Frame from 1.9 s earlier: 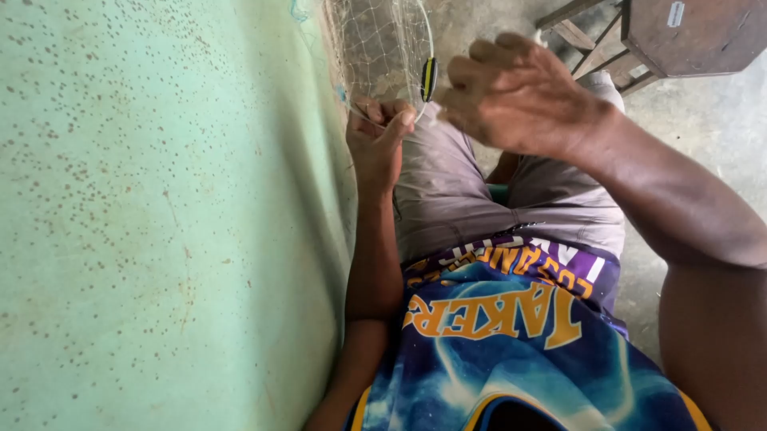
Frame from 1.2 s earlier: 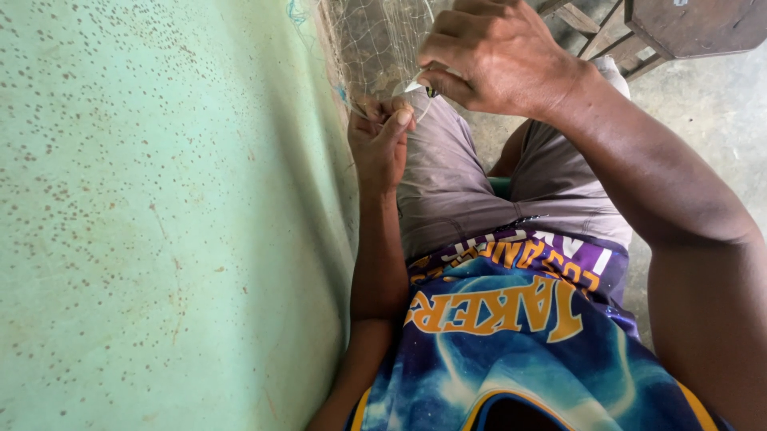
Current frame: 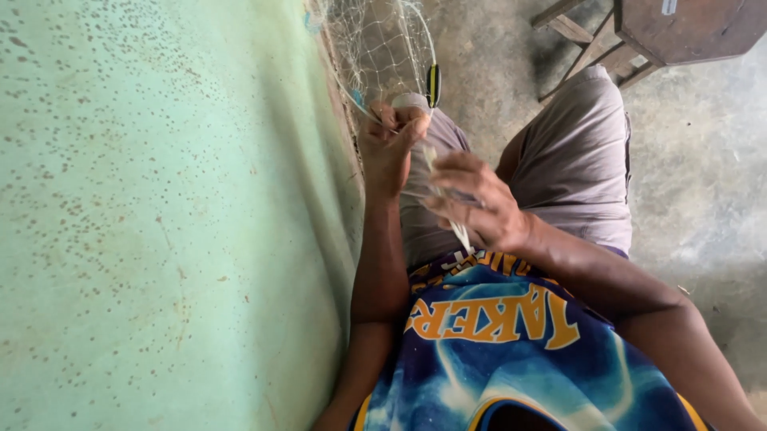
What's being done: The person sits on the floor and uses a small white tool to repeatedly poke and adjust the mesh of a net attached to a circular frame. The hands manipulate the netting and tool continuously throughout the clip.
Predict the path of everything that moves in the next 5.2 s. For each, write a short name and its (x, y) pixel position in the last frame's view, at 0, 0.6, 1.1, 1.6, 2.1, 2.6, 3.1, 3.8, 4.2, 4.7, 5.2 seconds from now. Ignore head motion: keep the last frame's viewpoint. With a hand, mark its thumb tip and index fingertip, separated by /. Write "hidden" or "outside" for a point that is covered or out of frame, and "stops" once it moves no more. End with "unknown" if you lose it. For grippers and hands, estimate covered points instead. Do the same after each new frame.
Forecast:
white netting needle: (453, 218) (482, 252) (483, 243) (512, 140) (380, 242) (374, 236) (358, 259) (407, 134) (410, 185) (448, 141) (464, 140)
fishing net with cord and float: (386, 57) (403, 71) (395, 83) (383, 82) (380, 77) (380, 79) (381, 82) (381, 79) (383, 77) (375, 68) (397, 60)
left hand: (424, 120)/(391, 125) (443, 155)/(410, 143) (425, 163)/(397, 157) (406, 146)/(381, 143) (396, 137)/(383, 132) (397, 140)/(377, 139) (398, 141)/(389, 138) (370, 127)/(380, 129) (376, 123)/(376, 129) (374, 113)/(372, 121) (400, 103)/(393, 116)
right hand: (437, 225)/(425, 208) (462, 250)/(440, 242) (470, 248)/(449, 245) (511, 143)/(483, 137) (376, 238)/(370, 232) (376, 234)/(362, 227) (364, 253)/(366, 249) (416, 126)/(417, 121) (416, 174)/(430, 181) (464, 150)/(444, 145) (469, 151)/(457, 137)

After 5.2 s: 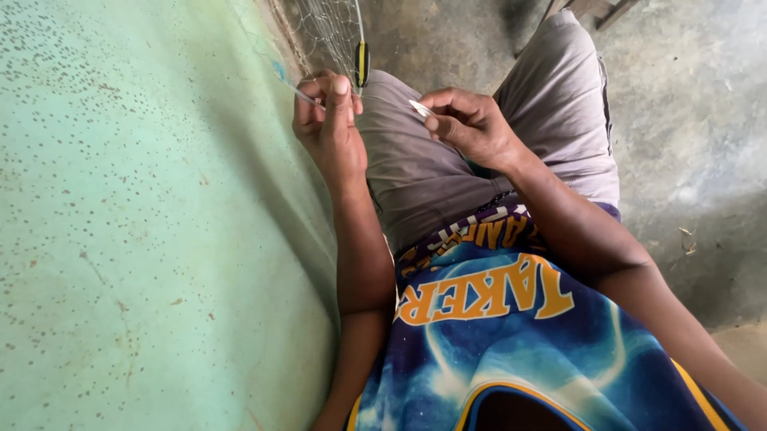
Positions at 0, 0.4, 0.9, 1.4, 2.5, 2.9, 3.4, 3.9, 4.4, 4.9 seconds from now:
white netting needle: (424, 111) (429, 122) (445, 122) (427, 126) (512, 61) (632, 20) (562, 18) (434, 69) (360, 99) (352, 95)
fishing net with cord and float: (331, 36) (334, 37) (325, 39) (319, 42) (302, 41) (326, 47) (312, 53) (312, 50) (322, 55) (322, 49)
left hand: (343, 83)/(340, 98) (352, 83)/(349, 99) (336, 83)/(336, 101) (339, 80)/(339, 98) (299, 87)/(303, 108) (323, 110)/(325, 115) (325, 112)/(325, 115) (325, 100)/(327, 103) (323, 101)/(335, 102) (322, 102)/(335, 103)
right hand: (431, 122)/(416, 110) (436, 116)/(418, 119) (445, 105)/(429, 105) (431, 122)/(416, 126) (498, 63)/(485, 60) (605, 42)/(585, 5) (591, 15)/(543, 5) (404, 90)/(392, 88) (371, 99)/(370, 87) (362, 101)/(364, 96)

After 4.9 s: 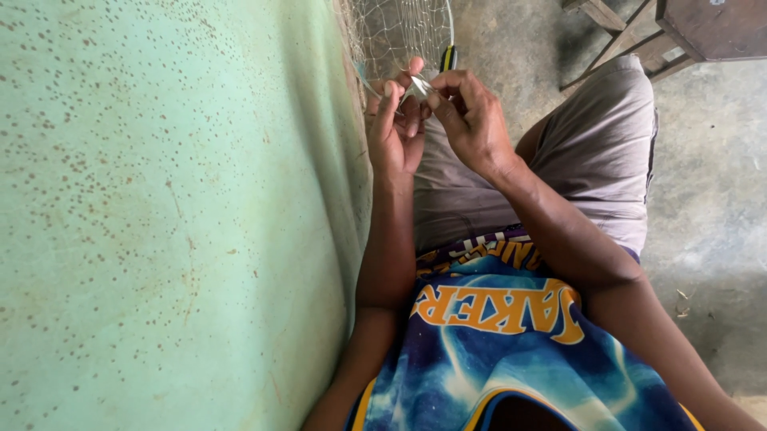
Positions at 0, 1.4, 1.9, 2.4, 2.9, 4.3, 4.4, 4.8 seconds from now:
white netting needle: (423, 87) (436, 97) (423, 84) (482, 63) (545, 69) (474, 243) (467, 251) (457, 250)
fishing net with cord and float: (406, 36) (407, 31) (409, 26) (407, 35) (412, 41) (401, 54) (404, 55) (407, 47)
left hand: (390, 87)/(403, 91) (395, 85)/(411, 85) (395, 89)/(417, 69) (406, 92)/(412, 95) (408, 91)/(410, 96) (414, 110)/(397, 107) (409, 109)/(400, 108) (423, 94)/(403, 97)
right hand: (432, 95)/(434, 91) (445, 106)/(445, 84) (422, 92)/(433, 72) (509, 63)/(476, 47) (509, 84)/(500, 85) (453, 250)/(444, 247) (449, 256)/(442, 251) (443, 258)/(440, 249)

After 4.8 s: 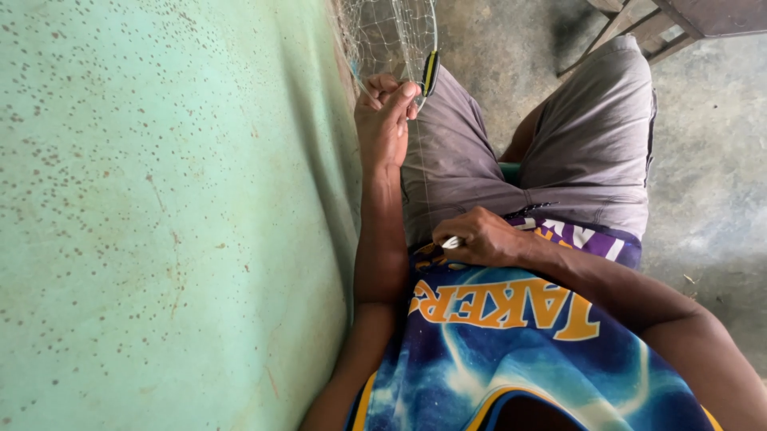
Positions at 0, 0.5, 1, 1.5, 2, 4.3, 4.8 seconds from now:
white netting needle: (453, 242) (558, 143) (684, 416) (599, 219) (556, 120) hidden hidden
fishing net with cord and float: (393, 38) (383, 19) (401, 36) (386, 34) (352, 14) (390, 34) (388, 35)
left hand: (412, 85)/(392, 89) (349, 86)/(366, 68) (364, 104)/(388, 70) (379, 101)/(387, 88) (346, 90)/(346, 71) (399, 97)/(390, 93) (401, 92)/(390, 97)
right hand: (440, 250)/(437, 241) (521, 148)/(515, 140) outside (628, 296)/(589, 315) (577, 117)/(527, 107) unknown

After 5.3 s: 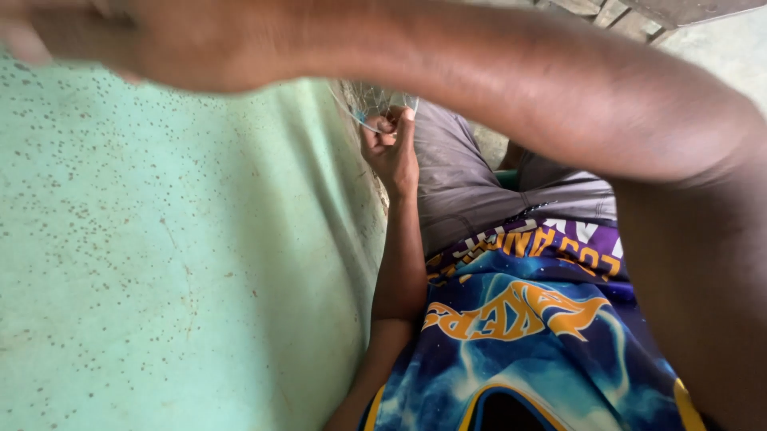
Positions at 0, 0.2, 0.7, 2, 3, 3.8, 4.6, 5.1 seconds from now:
white netting needle: hidden (276, 128) (410, 102) (389, 67) (408, 129) (430, 77) (518, 62) (518, 118)
fishing net with cord and float: (379, 96) (400, 122) (373, 64) (359, 65) (358, 72) (369, 66) (359, 73) (362, 74)
left hand: (407, 115)/(391, 134) (392, 117)/(380, 132) (394, 115)/(384, 128) (398, 112)/(376, 131) (400, 118)/(383, 127) (407, 118)/(388, 129) (384, 113)/(366, 135) (380, 115)/(368, 133)
right hand: (21, 27)/(30, 42) (275, 127)/(310, 104) (416, 94)/(426, 89) (378, 83)/(377, 67) (416, 136)/(385, 108) (430, 92)/(410, 59) (516, 75)/(484, 66) (528, 139)/(496, 150)

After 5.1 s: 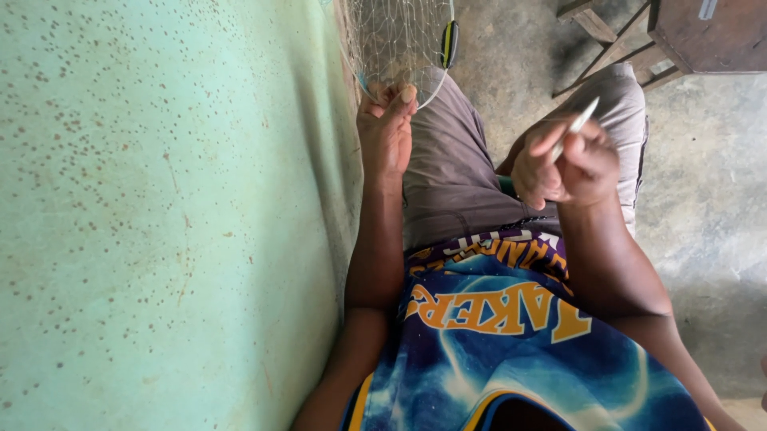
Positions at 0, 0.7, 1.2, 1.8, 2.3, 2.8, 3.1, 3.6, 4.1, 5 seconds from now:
white netting needle: (573, 128) (615, 137) (501, 166) (465, 215) (581, 86) (569, 12) (551, 20) (487, 159) (567, 42) hidden
fishing net with cord and float: (400, 42) (399, 46) (405, 49) (418, 59) (408, 43) (405, 31) (410, 33) (412, 40) (402, 32) (368, 41)
left hand: (411, 92)/(391, 108) (412, 94)/(395, 103) (416, 98)/(399, 106) (428, 123)/(407, 125) (428, 109)/(404, 113) (429, 102)/(397, 112) (425, 102)/(398, 111) (428, 102)/(397, 108) (423, 100)/(394, 113) (433, 111)/(409, 125)
right hand: (576, 152)/(542, 156) (628, 133)/(588, 137) (472, 170)/(452, 167) (450, 216)/(441, 210) (537, 107)/(513, 114) (513, 29)/(506, 40) (498, 40)/(486, 52) (462, 157)/(440, 165) (557, 65)/(550, 29) (437, 92)/(446, 80)

